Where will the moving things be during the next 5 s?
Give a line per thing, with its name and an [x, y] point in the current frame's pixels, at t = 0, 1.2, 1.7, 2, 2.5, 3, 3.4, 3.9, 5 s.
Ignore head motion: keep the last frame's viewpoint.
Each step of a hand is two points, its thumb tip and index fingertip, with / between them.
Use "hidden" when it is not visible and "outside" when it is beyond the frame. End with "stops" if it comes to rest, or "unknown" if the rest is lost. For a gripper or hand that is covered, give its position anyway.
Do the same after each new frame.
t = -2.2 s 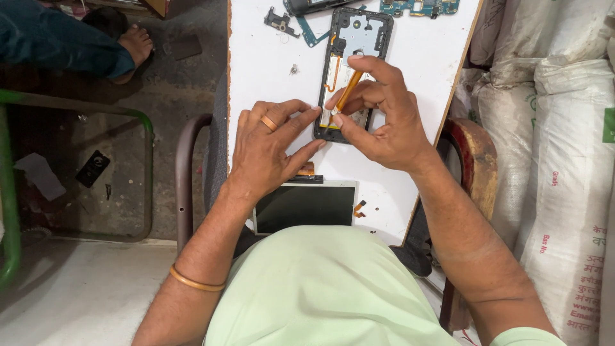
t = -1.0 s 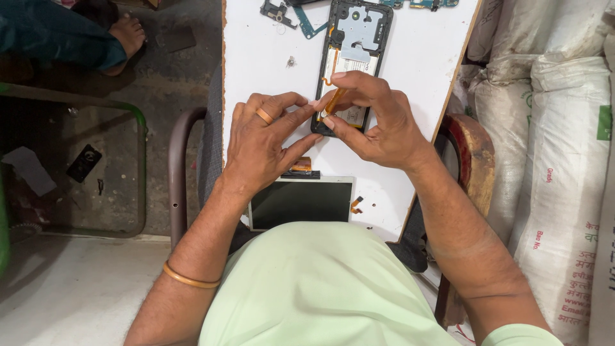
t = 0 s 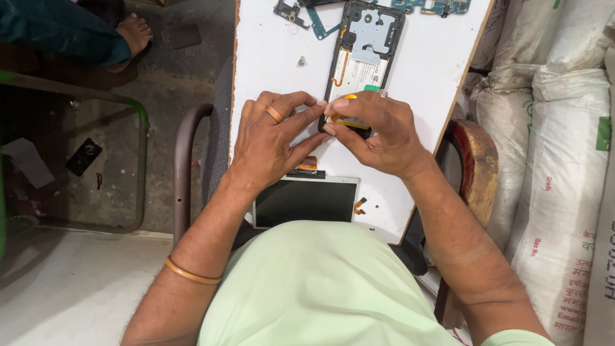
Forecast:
left hand: [326, 139]/[324, 107] [325, 139]/[323, 107] [325, 139]/[324, 107] [325, 139]/[322, 106] [323, 140]/[321, 110] [324, 139]/[319, 112] [324, 139]/[321, 108] [324, 139]/[317, 109] [321, 136]/[303, 120]
right hand: [326, 130]/[338, 103] [327, 130]/[327, 109] [328, 127]/[328, 108] [322, 133]/[335, 102] [325, 129]/[328, 102] [331, 123]/[334, 94] [326, 126]/[331, 100] [322, 127]/[334, 96] [330, 117]/[352, 83]

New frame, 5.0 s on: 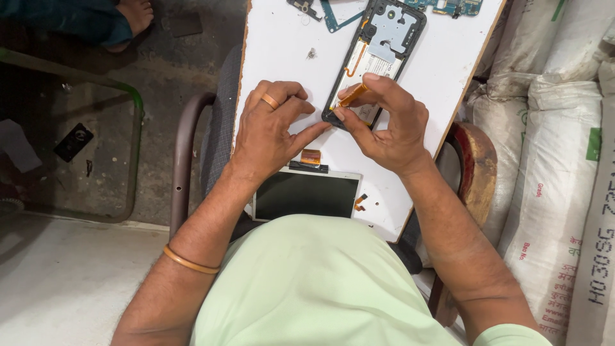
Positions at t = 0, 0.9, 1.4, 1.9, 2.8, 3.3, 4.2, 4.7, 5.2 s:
orange precision screwdriver: [351, 96] [335, 111] [339, 105] [340, 102] [341, 96] hidden hidden [364, 93] [365, 93]
opened black smartphone with exposed battery: [374, 65] [372, 66] [372, 66] [371, 65] [371, 65] [394, 66] stops
left hand: [326, 131]/[309, 114] [322, 129]/[308, 112] [324, 130]/[308, 113] [324, 128]/[308, 111] [323, 128]/[307, 110] [323, 147]/[314, 119] [477, 217]/[457, 189] [350, 133]/[332, 122] [342, 127]/[323, 117]
right hand: [338, 112]/[365, 78] [329, 121]/[339, 101] [332, 120]/[347, 95] [326, 121]/[347, 92] [324, 117]/[347, 81] [330, 123]/[343, 97] [312, 196]/[310, 175] [353, 111]/[373, 69] [352, 113]/[376, 73]

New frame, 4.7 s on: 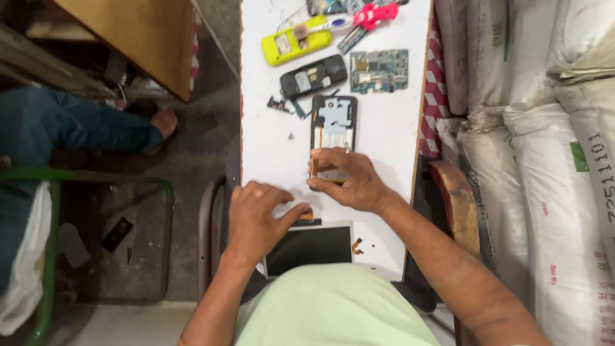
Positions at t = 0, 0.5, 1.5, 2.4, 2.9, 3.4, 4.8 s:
orange precision screwdriver: [314, 168] [310, 171] [325, 152] [332, 141] [335, 139] [334, 144] [329, 162]
left hand: [307, 203]/[290, 197] [307, 197]/[290, 191] [303, 193]/[286, 185] [269, 138]/[268, 138] [288, 175]/[284, 163] [288, 176]/[288, 163] [291, 173]/[289, 166]
right hand: [312, 182]/[314, 151] [308, 186]/[310, 157] [316, 169]/[334, 130] [320, 162]/[349, 122] [323, 159]/[352, 118] [323, 162]/[356, 123] [315, 176]/[346, 150]

